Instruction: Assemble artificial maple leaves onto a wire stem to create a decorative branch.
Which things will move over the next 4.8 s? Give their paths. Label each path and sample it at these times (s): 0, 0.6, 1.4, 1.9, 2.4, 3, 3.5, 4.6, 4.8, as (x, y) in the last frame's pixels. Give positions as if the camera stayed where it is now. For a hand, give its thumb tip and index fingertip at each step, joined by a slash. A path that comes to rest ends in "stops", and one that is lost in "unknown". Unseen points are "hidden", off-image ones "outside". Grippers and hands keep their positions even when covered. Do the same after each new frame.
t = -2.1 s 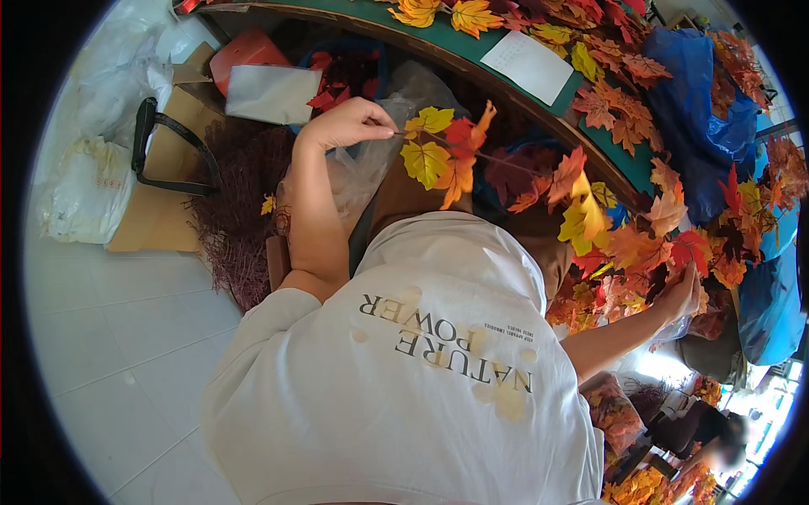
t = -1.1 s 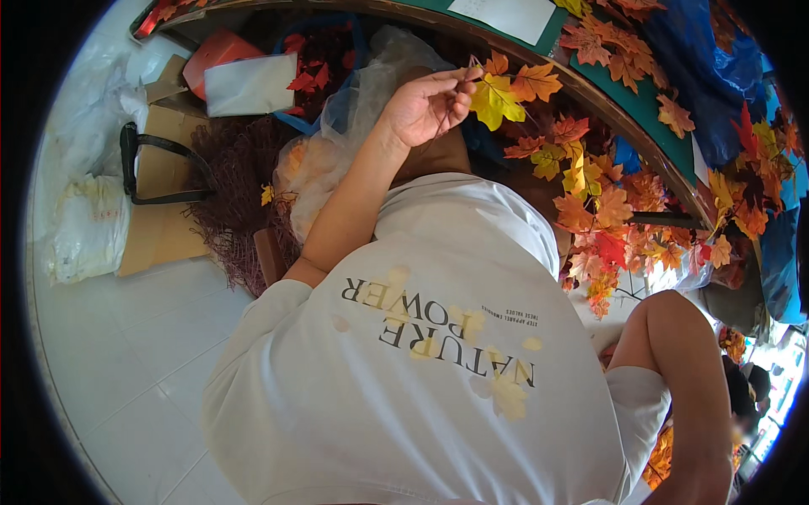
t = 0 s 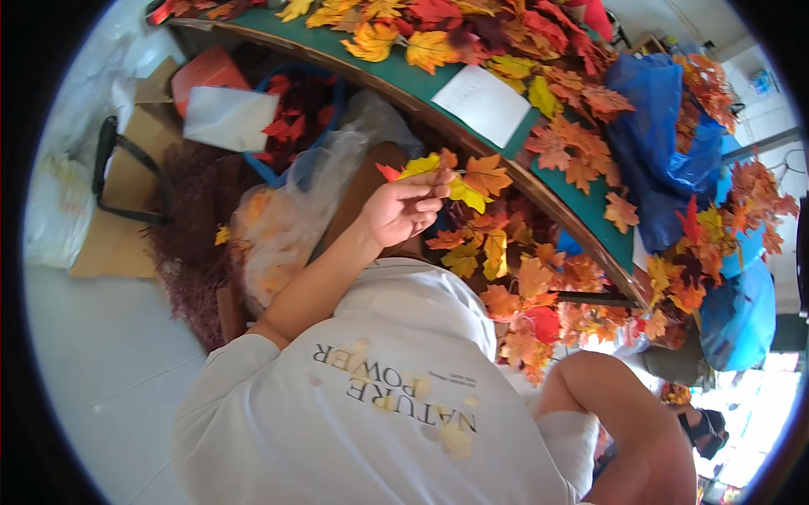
wire stem garland with maple leaves: (490, 242) (481, 215) (453, 198) (464, 214) (481, 223) (484, 226) (467, 216) (488, 226) (489, 227)
coral red maple leaf sprig: (551, 143) (551, 143) (551, 143) (551, 143) (555, 128) (553, 126) (533, 128) (442, 165) (443, 165)
left hand: (429, 187)/(452, 175) (409, 200)/(421, 188) (399, 177)/(417, 164) (392, 174)/(404, 154) (417, 188)/(428, 170) (432, 193)/(438, 171) (439, 193)/(438, 164) (436, 196)/(423, 159) (436, 196)/(423, 161)
right hand: (676, 455)/(678, 449) (534, 45)/(529, 34) (468, 25)/(460, 16) (577, 119)/(574, 116) (569, 143)/(575, 144) (570, 126)/(580, 128) (541, 142)/(544, 131) (460, 188)/(455, 189) (458, 188)/(455, 190)

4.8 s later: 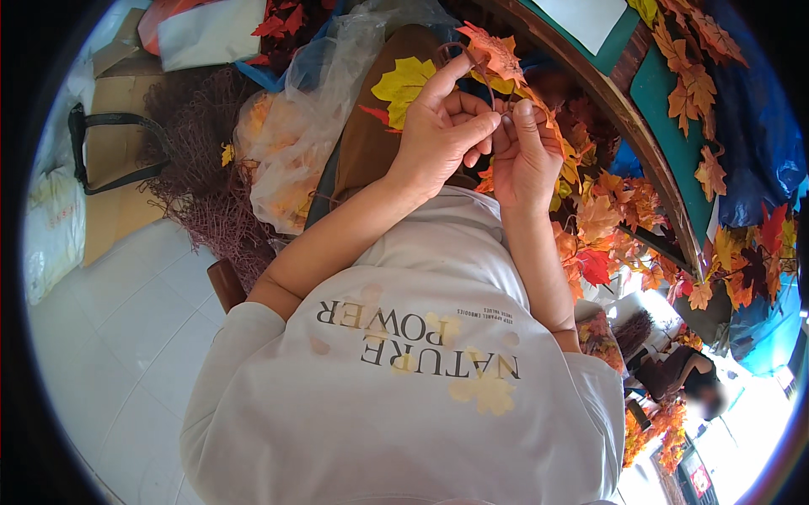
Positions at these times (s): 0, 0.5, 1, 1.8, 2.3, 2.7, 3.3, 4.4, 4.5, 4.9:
wire stem garland with maple leaves: (571, 177) (571, 175) (580, 170) (558, 168) (554, 161) (552, 157) (555, 164) (561, 155) stops
coral red maple leaf sprig: (508, 69) (515, 70) (532, 75) (408, 47) (418, 50) (418, 47) (416, 41) (402, 15) (402, 15) (409, 15)
left hand: (497, 117)/(474, 58) (498, 118)/(478, 55) (486, 117)/(476, 80) (411, 93)/(424, 87) (425, 94)/(427, 99) (425, 91)/(433, 91) (420, 84)/(431, 85) (462, 92)/(466, 64) (462, 91)/(467, 64) (468, 95)/(473, 69)
right hand: (528, 106)/(521, 106) (517, 106)/(515, 107) (520, 89)/(527, 88) (677, 18)/(671, 11) outside outside unknown

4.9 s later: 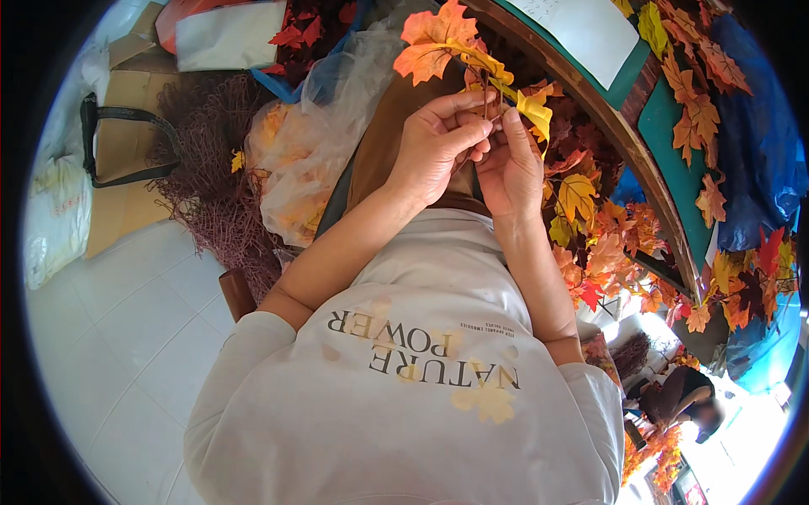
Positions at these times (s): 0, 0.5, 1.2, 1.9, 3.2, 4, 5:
wire stem garland with maple leaves: (571, 187) (571, 187) (571, 186) (575, 192) (571, 191) (570, 192) (587, 206)
coral red maple leaf sprig: (435, 42) (436, 42) (440, 43) (469, 39) (447, 54) (442, 53) (477, 74)
golden yellow maple leaf sprig: (506, 83) (507, 87) (510, 89) (517, 95) (510, 93) (509, 97) (537, 105)
left hand: (486, 124)/(492, 98) (484, 125)/(489, 99) (485, 126)/(488, 99) (494, 130)/(500, 108) (494, 131)/(495, 114) (489, 126)/(493, 117) (519, 144)/(516, 133)
right hand: (517, 113)/(499, 106) (513, 115)/(496, 109) (515, 118)/(497, 111) (522, 124)/(498, 114) (517, 124)/(496, 115) (508, 127)/(491, 122) (538, 142)/(524, 140)

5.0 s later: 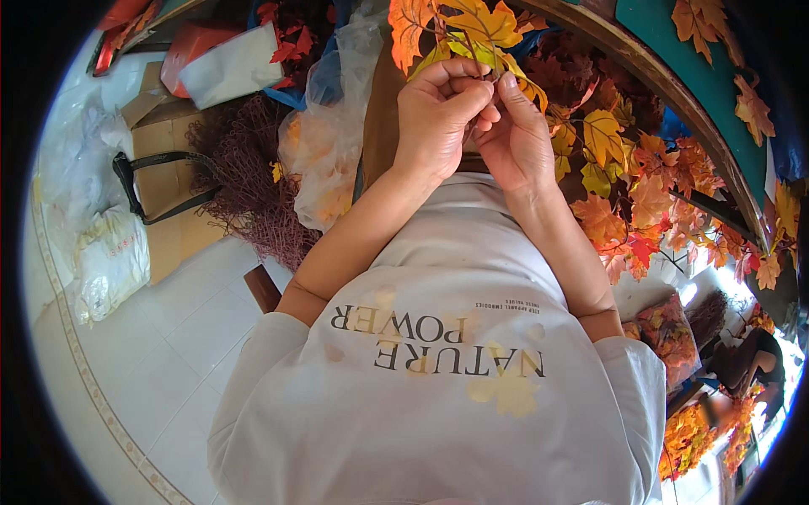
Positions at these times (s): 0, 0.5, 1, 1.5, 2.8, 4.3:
coral red maple leaf sprig: (410, 28) (404, 26) (403, 32) (410, 35) (420, 33) (444, 63)
golden yellow maple leaf sprig: (496, 35) (495, 39) (494, 42) (504, 41) (507, 41) (528, 66)
left hand: (487, 84)/(482, 72) (483, 84)/(482, 72) (487, 87)/(483, 77) (490, 92)/(486, 81) (492, 88)/(492, 78) (513, 104)/(508, 90)
right hand: (514, 76)/(495, 78) (508, 78)/(492, 84) (511, 81)/(488, 84) (516, 79)/(492, 83) (518, 84)/(496, 82) (538, 97)/(521, 97)

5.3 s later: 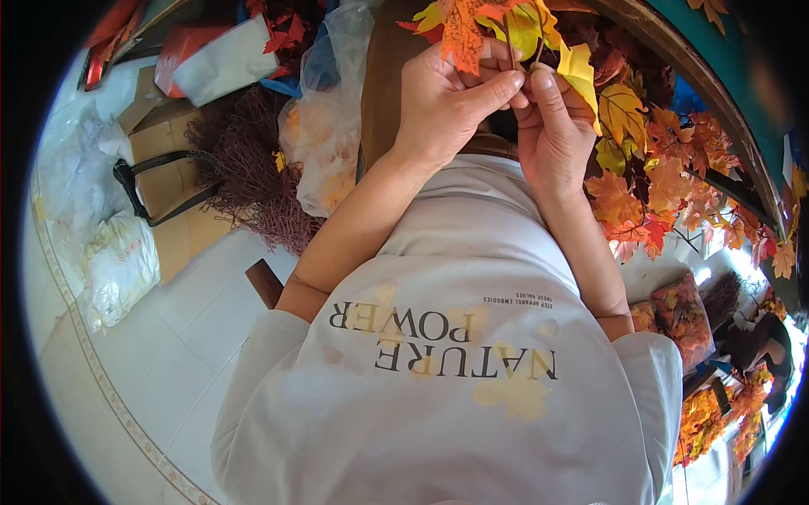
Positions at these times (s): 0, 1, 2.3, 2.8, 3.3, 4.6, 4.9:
wire stem garland with maple leaves: (619, 116) (620, 116) (624, 115) (622, 108) (620, 114) (593, 104) (599, 105)
coral red maple leaf sprig: (465, 28) (421, 25) (440, 12) outside (385, 5) (351, 18) (334, 26)
golden yellow maple leaf sprig: (560, 53) (564, 53) (543, 42) (525, 5) (451, 6) outside outside
orange maple leaf sprig: (710, 9) (710, 9) (710, 9) (710, 9) (710, 9) hidden (464, 12)
left hand: (518, 77)/(516, 58) (517, 74)/(509, 61) (509, 75)/(505, 57) (488, 92)/(494, 82) (442, 85)/(443, 77) (440, 57)/(445, 44) (445, 62)/(444, 44)
right hand: (548, 77)/(537, 65) (551, 76)/(537, 59) (534, 77)/(519, 67) (534, 44)/(523, 48) (452, 32)/(446, 40) unknown

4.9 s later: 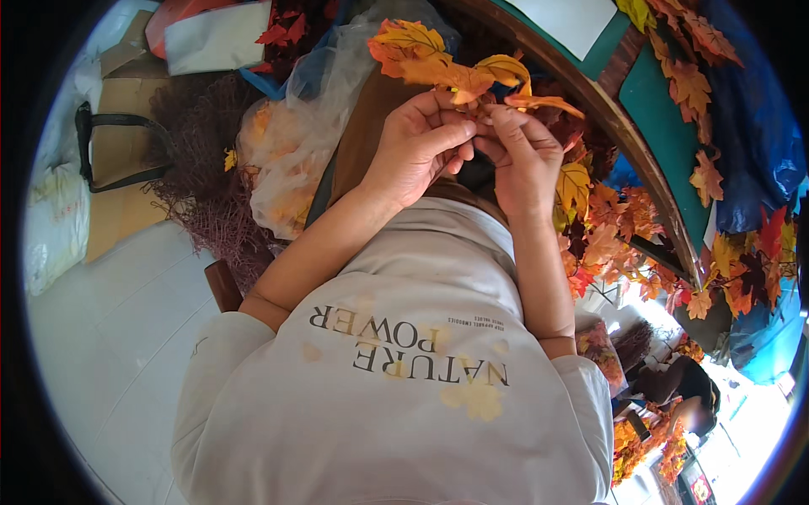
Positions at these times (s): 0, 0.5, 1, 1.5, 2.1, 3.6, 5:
wire stem garland with maple leaves: (571, 184) (564, 183) (564, 182) (563, 182) (561, 186) (564, 188) (570, 207)
coral red maple leaf sprig: (389, 56) (390, 61) (390, 64) (395, 65) (406, 74) hidden hidden
golden yellow maple leaf sprig: (455, 53) (451, 58) (452, 59) (456, 62) (518, 80) (522, 82) (433, 46)
orange maple leaf sprig: (499, 91) (497, 87) (497, 90) (503, 93) (509, 100) (506, 104) (491, 62)
left hand: (469, 124)/(470, 108) (469, 128)/(469, 112) (469, 126)/(468, 113) (475, 129)/(474, 114) (476, 129)/(478, 115) (483, 129)/(486, 114) (440, 84)/(450, 78)
right hand: (506, 112)/(498, 108) (497, 118)/(482, 116) (496, 118)/(478, 116) (509, 117)/(485, 122) (507, 118)/(489, 122) (499, 126)/(489, 128) (527, 126)/(522, 110)

